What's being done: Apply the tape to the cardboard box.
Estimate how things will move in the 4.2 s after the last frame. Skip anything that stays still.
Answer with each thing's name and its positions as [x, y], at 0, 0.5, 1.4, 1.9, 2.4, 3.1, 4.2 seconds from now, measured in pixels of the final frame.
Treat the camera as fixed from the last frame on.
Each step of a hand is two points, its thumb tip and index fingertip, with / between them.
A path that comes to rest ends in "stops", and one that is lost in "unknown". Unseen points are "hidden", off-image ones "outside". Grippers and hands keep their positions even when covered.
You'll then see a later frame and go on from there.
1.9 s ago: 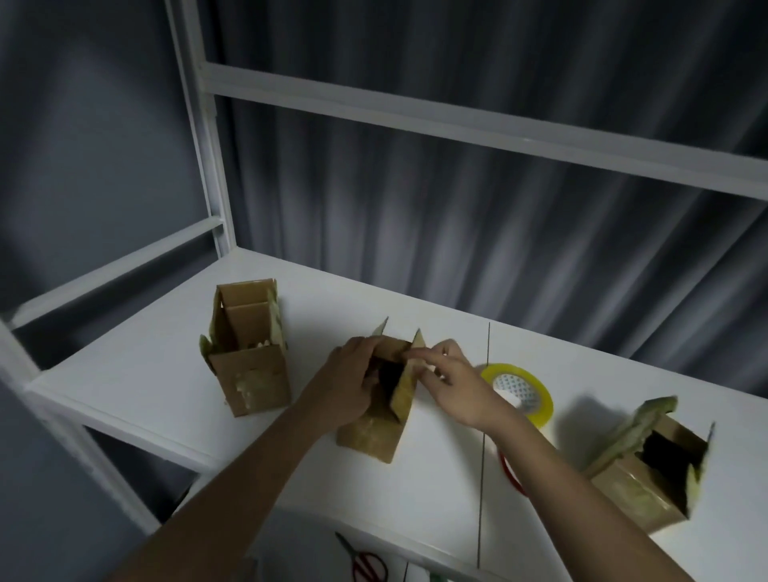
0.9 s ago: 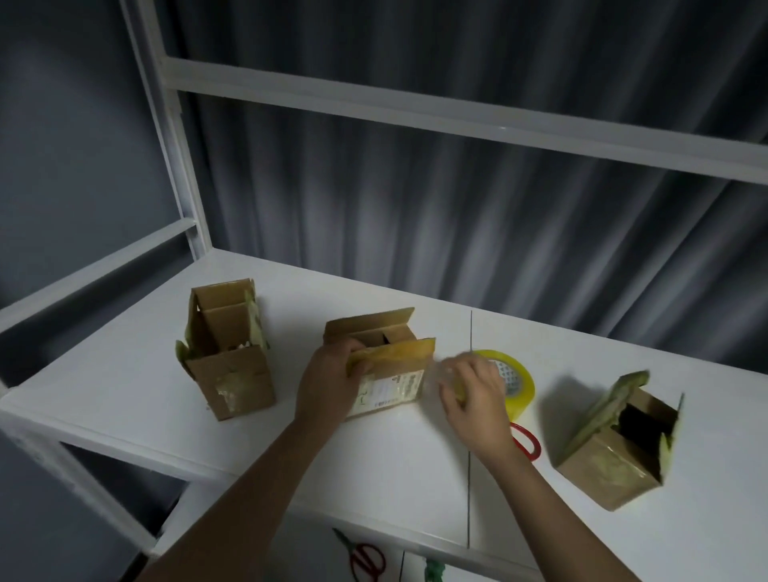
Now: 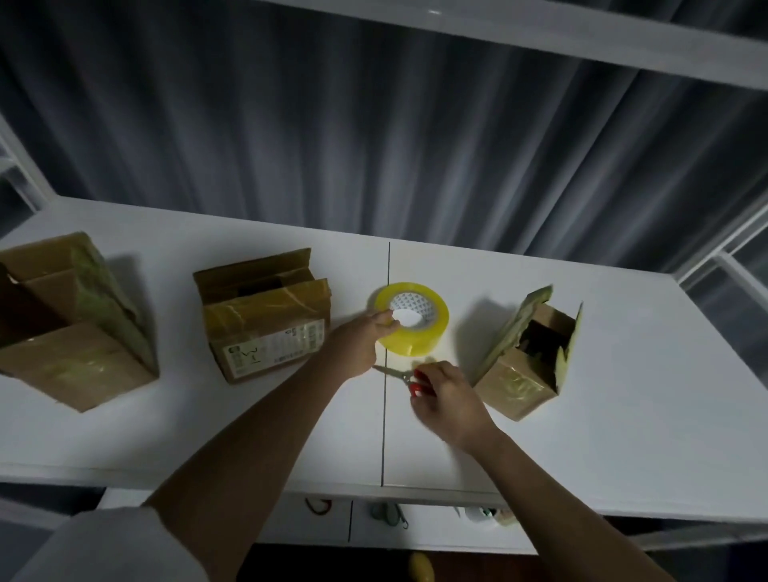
red-handled scissors: [414, 382] [422, 392] [422, 392] [405, 382] [413, 352] [371, 346] [396, 377]
strip of clear tape: hidden hidden hidden [348, 348] [347, 358] [342, 363] [224, 307]
left hand: [365, 340]/[399, 316] [380, 350]/[369, 320] [337, 350]/[331, 355] [314, 364]/[313, 370] [311, 372]/[301, 395] [308, 376]/[308, 376] [182, 338]/[195, 310]
right hand: [415, 396]/[416, 371] [412, 351]/[405, 305] [401, 349]/[395, 320] [407, 381]/[422, 363] [416, 351]/[418, 318] [381, 317]/[372, 312] [248, 277]/[244, 274]

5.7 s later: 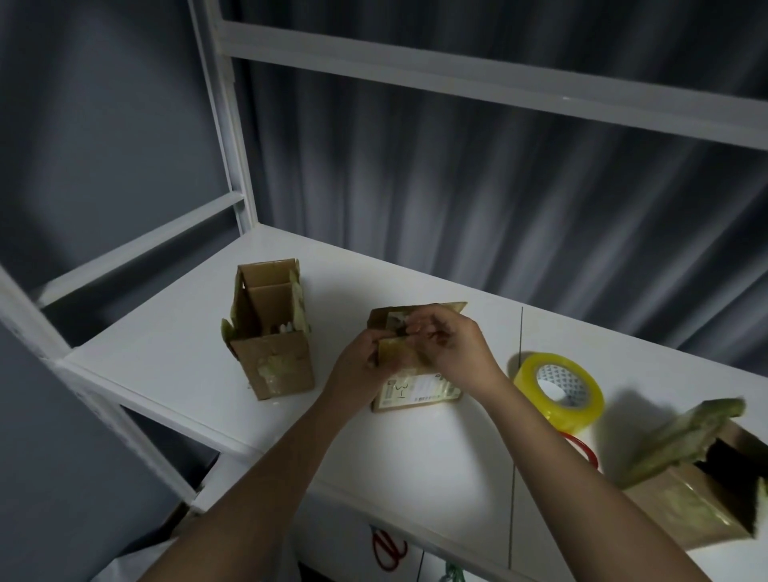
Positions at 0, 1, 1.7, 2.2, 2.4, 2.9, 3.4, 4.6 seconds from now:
cardboard box with white shipping label: [414, 360] [420, 360] [424, 362] [422, 356] [421, 360] [424, 358] [423, 361] [431, 381]
strip of clear tape: [398, 332] [402, 350] hidden hidden hidden hidden hidden hidden
left hand: [414, 356]/[406, 342] [379, 344]/[391, 343] [370, 326]/[400, 339] [412, 359]/[407, 335] [413, 356]/[398, 330] [396, 382]/[397, 353] [405, 368]/[403, 359] [402, 372]/[392, 368]
right hand: [419, 339]/[407, 321] [435, 357]/[412, 350] [411, 358]/[390, 343] [454, 372]/[438, 351] [438, 352]/[429, 343] [431, 367]/[424, 364] [423, 368]/[409, 362] [464, 380]/[471, 363]

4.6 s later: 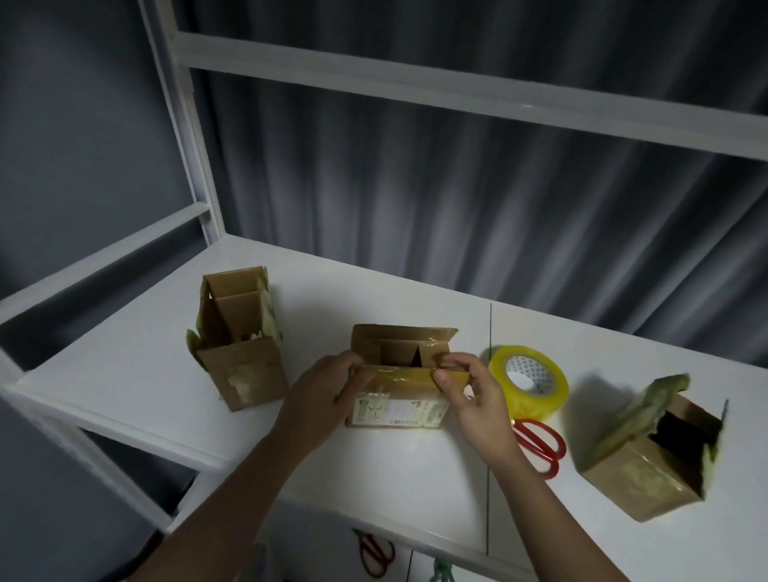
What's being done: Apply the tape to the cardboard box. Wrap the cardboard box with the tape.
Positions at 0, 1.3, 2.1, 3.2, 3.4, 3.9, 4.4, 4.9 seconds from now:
cardboard box with white shipping label: [403, 380] [417, 359] [410, 362] stops
yellow tape roll: [528, 382] [524, 381] [532, 385] [527, 388] [527, 389] [524, 389] [524, 369] [531, 359]
red-handled scissors: [535, 444] [535, 444] [535, 462] [539, 494] [539, 483] [551, 488] stops
left hand: [372, 372]/[364, 369] [413, 362]/[407, 321] [503, 416]/[499, 393] [510, 401]/[517, 386] [513, 401]/[519, 376] [488, 407]/[487, 407] [476, 333]/[480, 338] [417, 302]/[424, 311]
right hand: [433, 376]/[439, 360] [518, 410]/[521, 386] [523, 495]/[517, 474] [542, 519]/[543, 500] [549, 535]/[557, 505] [524, 423]/[519, 388] [509, 377]/[529, 359] [483, 322]/[487, 320]

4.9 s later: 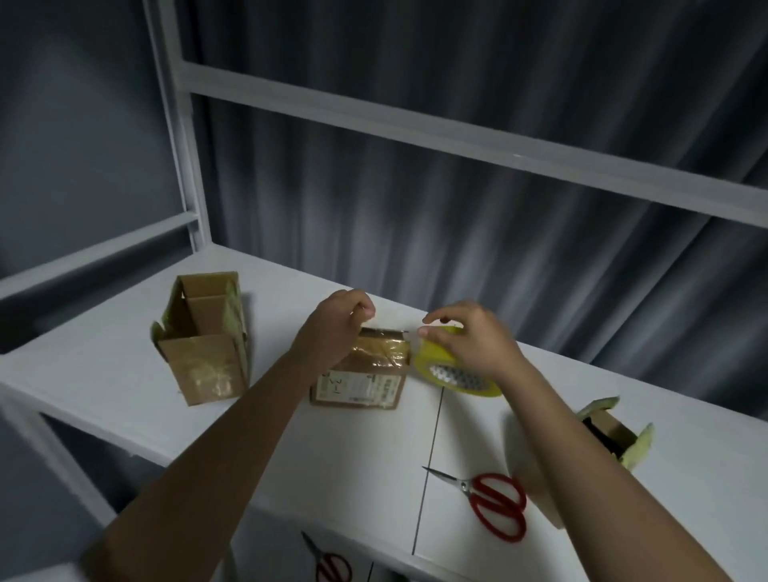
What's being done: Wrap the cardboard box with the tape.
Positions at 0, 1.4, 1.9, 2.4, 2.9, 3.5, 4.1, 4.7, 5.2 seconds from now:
cardboard box with white shipping label: [364, 368] [364, 368] [364, 368] [356, 365] [358, 370] [357, 365] [363, 358] [378, 358] [370, 359]
yellow tape roll: [457, 364] [395, 327] [383, 317] [388, 320] [386, 322] [385, 321] [447, 356] [444, 379] [444, 375]
left hand: [362, 308]/[369, 316] [311, 321]/[312, 331] [306, 334]/[304, 340] [317, 339]/[319, 343] [317, 354]/[321, 350] [359, 362]/[342, 311] [358, 363]/[349, 319] [399, 354]/[362, 318] [409, 387]/[391, 318]
right hand: [418, 328]/[424, 328] [345, 310]/[351, 309] [357, 277]/[374, 295] [372, 282]/[379, 293] [370, 284]/[379, 294] [365, 283]/[380, 299] [395, 335]/[429, 326] [398, 345]/[427, 345] [434, 347]/[438, 347]

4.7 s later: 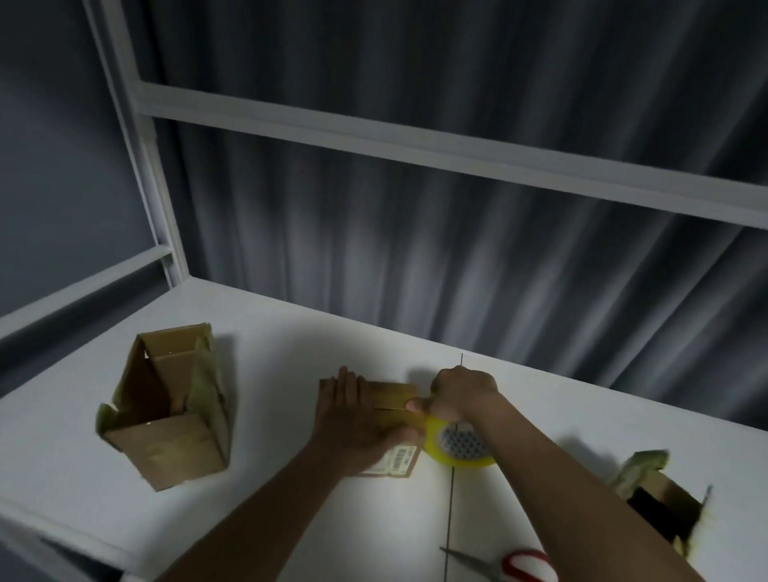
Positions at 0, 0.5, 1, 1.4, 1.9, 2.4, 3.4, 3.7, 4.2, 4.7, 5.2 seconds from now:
cardboard box with white shipping label: [384, 428] [376, 424] [401, 442] [372, 464] [335, 471] [322, 464] [320, 444] [329, 446] [324, 449] stops
yellow tape roll: [462, 436] [463, 434] [475, 395] [420, 384] [457, 436] [430, 443] [497, 456] [495, 446] [479, 452] stops
red-handled scissors: [511, 569] [511, 569] [511, 569] [511, 569] [511, 569] [511, 569] [511, 569] [511, 569] [511, 569] [508, 568] [477, 581]
left hand: [410, 429]/[362, 368] [422, 453]/[395, 366] [419, 448]/[371, 371] [410, 445]/[386, 370] [350, 463]/[331, 385] [326, 462]/[308, 390] [393, 456]/[395, 380] [404, 452]/[397, 379] [410, 454]/[396, 381] [411, 455]/[397, 386] [410, 456]/[398, 388]
right hand: [406, 400]/[438, 394] [448, 401]/[453, 399] [451, 350]/[460, 354] [376, 340]/[402, 348] [391, 406]/[437, 402] [366, 415]/[402, 407] [462, 420]/[481, 430] [467, 399]/[476, 400] [502, 512]/[505, 485] [508, 563]/[529, 537] [463, 536]/[451, 581]

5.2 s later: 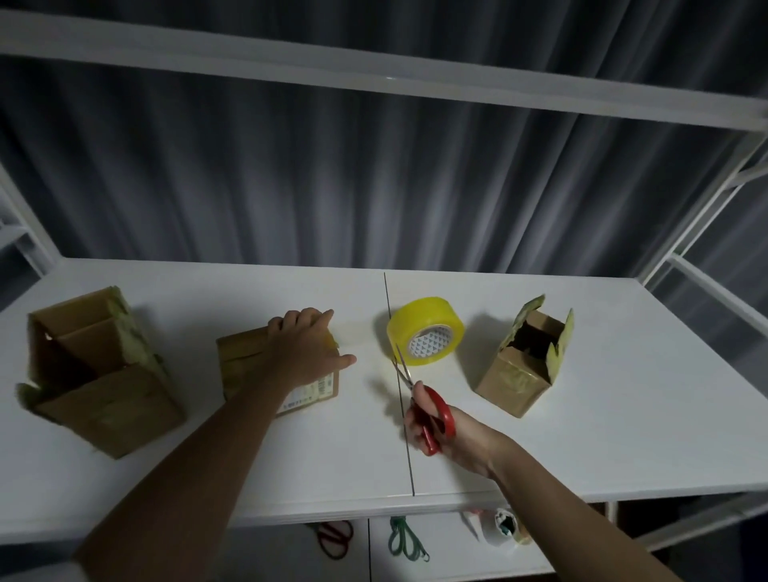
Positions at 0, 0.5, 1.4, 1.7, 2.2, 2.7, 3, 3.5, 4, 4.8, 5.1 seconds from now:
cardboard box with white shipping label: [277, 370] [277, 370] [252, 352] [259, 349] [244, 385] [251, 380] [240, 390] [247, 407] [237, 416] [239, 425] [264, 399]
red-handled scissors: [424, 408] [389, 361] [392, 400] stops
left hand: [355, 352]/[331, 303] [354, 352]/[330, 303] [325, 355]/[295, 280] [331, 363]/[291, 263] [311, 399]/[284, 287] [315, 377]/[271, 265] [311, 392]/[272, 282] [227, 358]/[214, 330] [201, 392]/[158, 367] [190, 411]/[209, 410] [228, 386]/[178, 381]
right hand: [408, 383]/[407, 423] [368, 337]/[372, 375] [387, 367]/[390, 379] [321, 313]/[301, 296] [303, 351]/[297, 345] [297, 344]/[320, 329] [336, 362]/[314, 352] [314, 369]/[297, 345] [276, 383]/[290, 349] [277, 377]/[273, 401] [359, 334]/[355, 297]

